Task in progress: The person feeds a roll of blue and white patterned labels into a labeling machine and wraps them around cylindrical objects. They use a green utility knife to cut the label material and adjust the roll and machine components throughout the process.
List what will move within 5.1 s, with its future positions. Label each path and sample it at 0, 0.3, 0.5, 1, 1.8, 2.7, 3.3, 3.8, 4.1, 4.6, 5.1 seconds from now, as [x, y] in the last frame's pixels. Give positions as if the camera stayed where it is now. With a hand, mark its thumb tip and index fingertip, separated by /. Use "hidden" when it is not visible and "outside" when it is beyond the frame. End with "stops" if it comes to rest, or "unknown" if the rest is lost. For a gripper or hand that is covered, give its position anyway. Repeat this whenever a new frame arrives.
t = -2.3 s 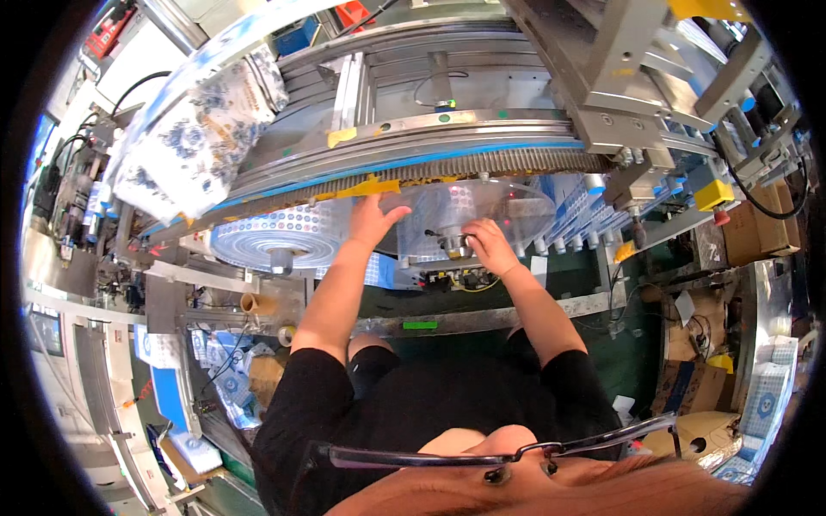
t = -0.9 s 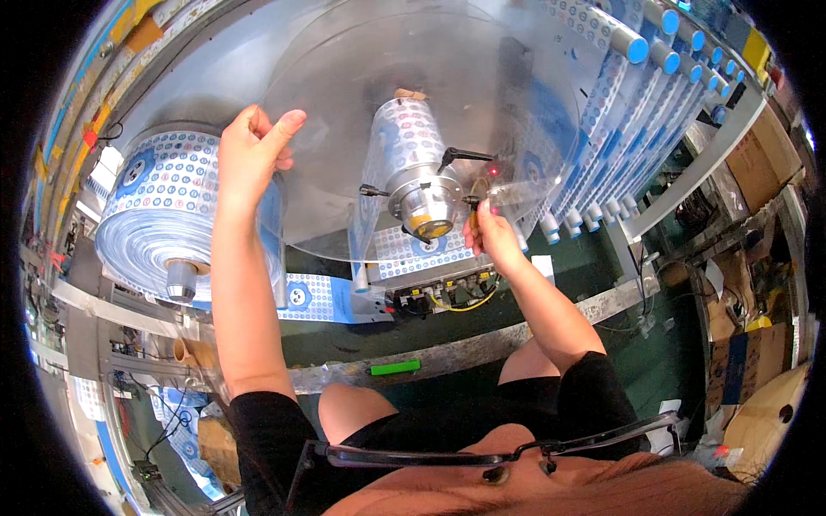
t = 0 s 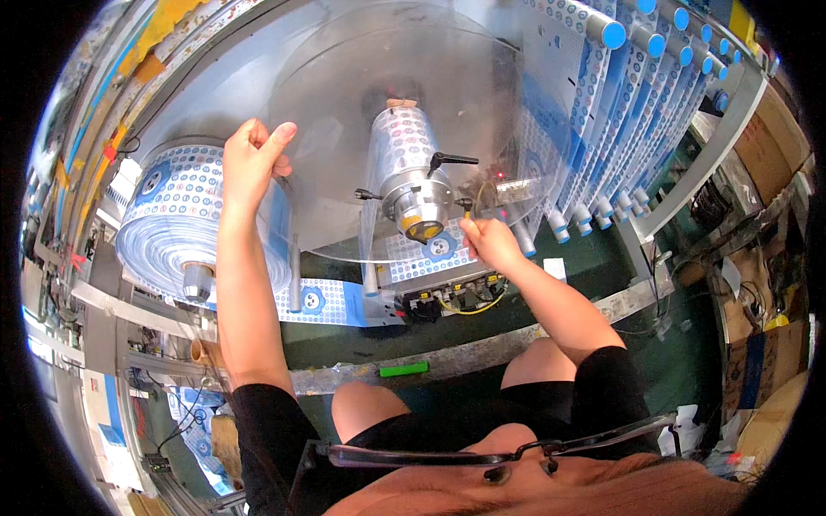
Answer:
clear disc with metal hub and clamp levers: [418, 204] [415, 203] [415, 203] [424, 195] [425, 203] [430, 204] [404, 221] [396, 220] [394, 219] [390, 222] [387, 223]
left hand: [290, 121]/[265, 147] [255, 168]/[239, 148] [288, 227]/[277, 208] [289, 213]/[295, 218] [283, 208]/[293, 217] [302, 218]/[300, 227] [307, 210]/[300, 224] stops
right hand: [461, 221]/[470, 249] [513, 207]/[535, 188] [560, 158]/[571, 148] [558, 136]/[554, 152] [569, 170]/[560, 184] [567, 198]/[570, 191] [370, 185]/[391, 184] [382, 182]/[409, 179] [376, 181]/[405, 181] [379, 189]/[399, 185] [380, 183]/[398, 182]

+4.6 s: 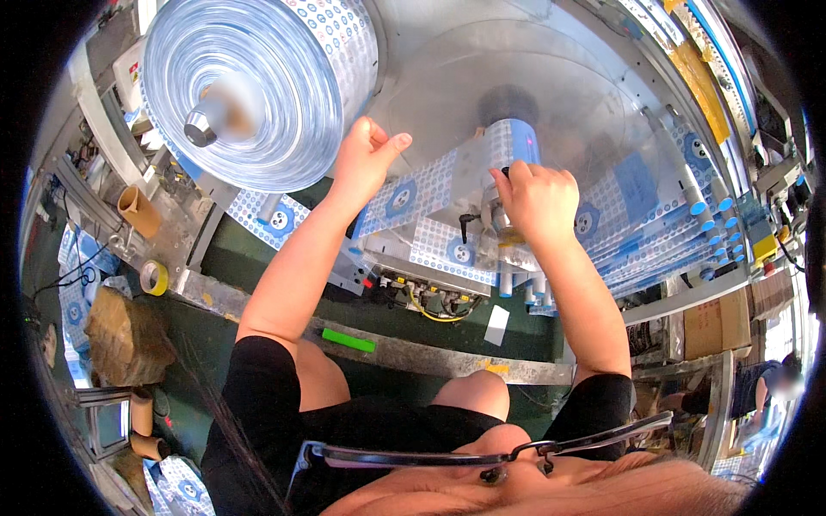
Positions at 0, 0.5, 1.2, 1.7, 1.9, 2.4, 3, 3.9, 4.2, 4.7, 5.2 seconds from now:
green utility knife: [348, 341] [348, 341] [348, 341] [348, 341] [348, 341] [348, 341] [348, 341] [337, 337] [365, 348] [434, 359] [431, 363]
left hand: [409, 137]/[382, 144] [404, 137]/[382, 141] [404, 137]/[380, 142] [394, 136]/[378, 136] [392, 135]/[375, 119] [374, 121]/[366, 134] [384, 283]/[385, 280] [392, 252]/[397, 240] [395, 253]/[403, 243] [406, 246]/[407, 224] [400, 252]/[400, 230]
right hand: [498, 177]/[521, 188] [506, 175]/[524, 186] [469, 250]/[477, 258] [470, 260]/[475, 263] [592, 255]/[603, 258] [592, 230]/[581, 237] [457, 348]/[459, 346] [340, 354]/[345, 334] [369, 361]/[372, 351] [420, 355]/[424, 352] [417, 359]/[420, 355]

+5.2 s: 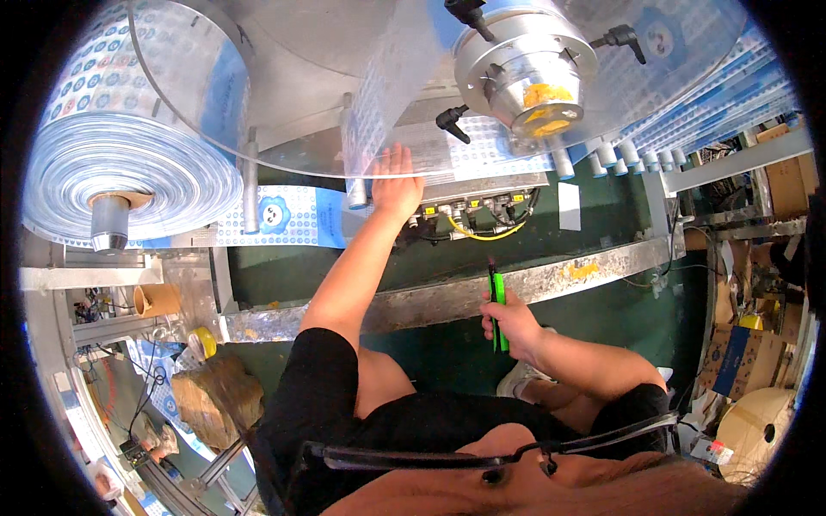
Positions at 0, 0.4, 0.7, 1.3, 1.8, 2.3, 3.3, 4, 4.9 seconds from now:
green utility knife: [498, 310] [489, 307] [480, 301] [483, 306] [485, 303] [543, 252] [511, 205] hidden [449, 292]
left hand: [418, 174]/[405, 150] [416, 173]/[402, 150] [411, 173]/[399, 151] [412, 174]/[397, 150] [412, 172]/[399, 149] [416, 166]/[406, 141] [428, 162]/[421, 137] [429, 157]/[421, 136] [312, 140]/[306, 120]
right hand: [481, 307]/[485, 298] [483, 292]/[477, 291] [479, 291]/[471, 282] [479, 297]/[477, 304] [476, 291]/[477, 295] [539, 238]/[538, 241] [500, 204]/[501, 206] [441, 150]/[445, 148] [438, 287]/[453, 255]

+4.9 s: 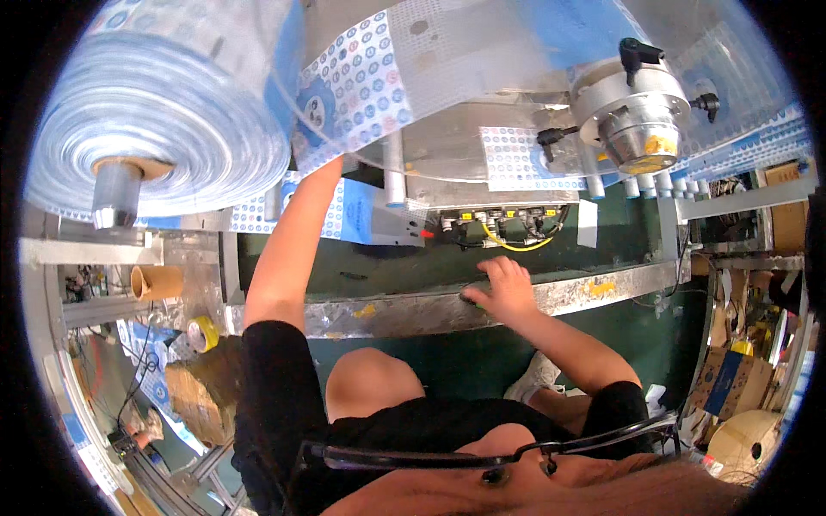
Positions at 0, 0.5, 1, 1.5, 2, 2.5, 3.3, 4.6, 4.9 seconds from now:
green utility knife: [475, 299] [498, 306] stops
blue and white label strip: [355, 213] [346, 234] [371, 196] [356, 186] [368, 172] [368, 176] [361, 175] [373, 173] [353, 178]
left hand: [348, 128]/[344, 106] [360, 173]/[359, 159] [363, 155]/[363, 139] [449, 175]/[443, 160] [462, 164]/[457, 142] [462, 167]/[458, 146] [473, 162]/[469, 152] [461, 165]/[459, 145] [440, 235]/[434, 227]
right hand: [467, 294]/[484, 263] [431, 224]/[437, 232] [453, 168]/[458, 166] [460, 161]/[478, 144] [481, 153]/[492, 129] [487, 150]/[498, 129] [485, 134]/[500, 117] [474, 143]/[489, 119] [468, 224]/[466, 185]

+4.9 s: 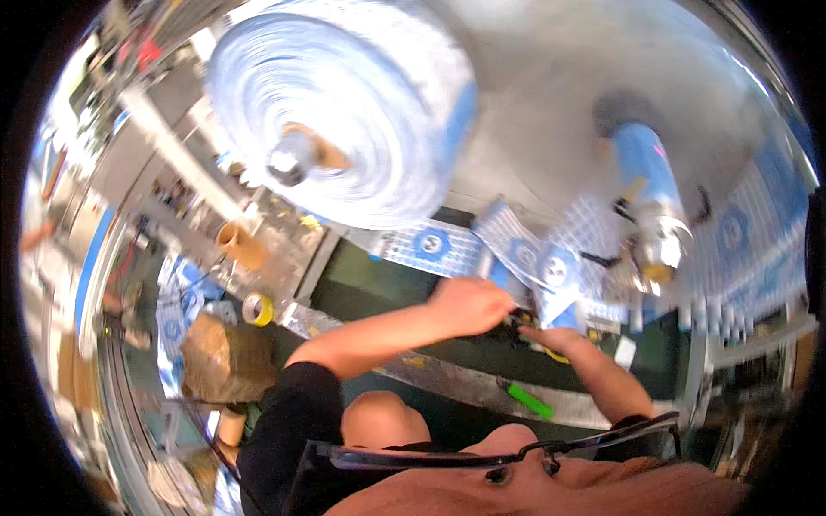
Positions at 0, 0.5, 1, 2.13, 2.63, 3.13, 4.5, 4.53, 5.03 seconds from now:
large blue and white label roll: [341, 114] [330, 100] [333, 104] [327, 106] [345, 110] [349, 108] [350, 100] [341, 100] [339, 101]
left hand: [505, 309]/[503, 303] [421, 127]/[380, 59] [432, 85]/[406, 32] [395, 98]/[341, 42] [258, 49]/[215, 60] [372, 39]/[303, 23] [403, 113]/[357, 47] [413, 136]/[373, 68] [425, 145]/[387, 93]
right hand: [524, 322]/[533, 289] [574, 368]/[574, 370] [555, 361]/[555, 361] [564, 359]/[560, 363] [513, 301]/[509, 306] [508, 290]/[504, 297] [559, 351]/[557, 354] stops

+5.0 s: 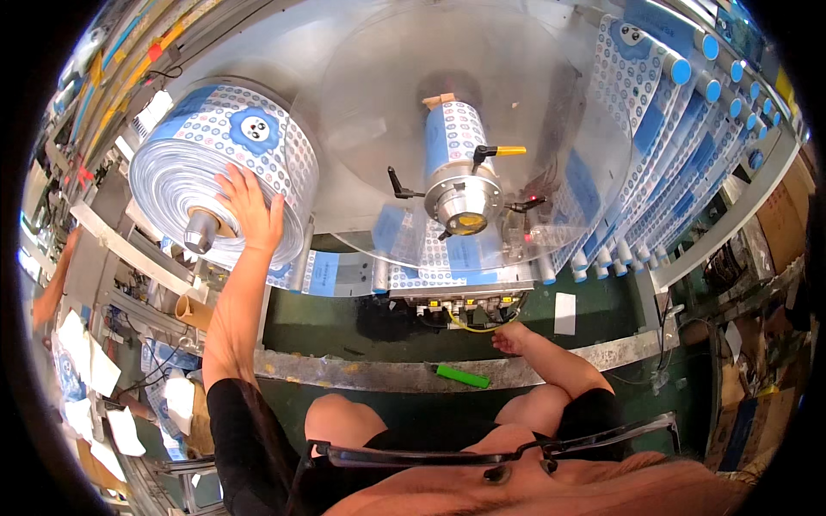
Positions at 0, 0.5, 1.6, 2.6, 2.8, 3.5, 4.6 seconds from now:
clear disc with metal hub and clamp levers: [462, 201] [462, 201] [471, 197] [473, 203] [479, 198] stops
left hand: [280, 195]/[242, 168] [281, 198]/[236, 174] [372, 234]/[360, 232] [367, 235]/[352, 235] [369, 231]/[354, 234] [372, 228]/[356, 229] [381, 227]/[366, 230]
right hand: [495, 330]/[492, 334] [521, 215]/[538, 192] [481, 158]/[522, 168] [514, 160]/[549, 151] [535, 150]/[569, 149] [515, 155]/[515, 150] [456, 124]/[461, 107]

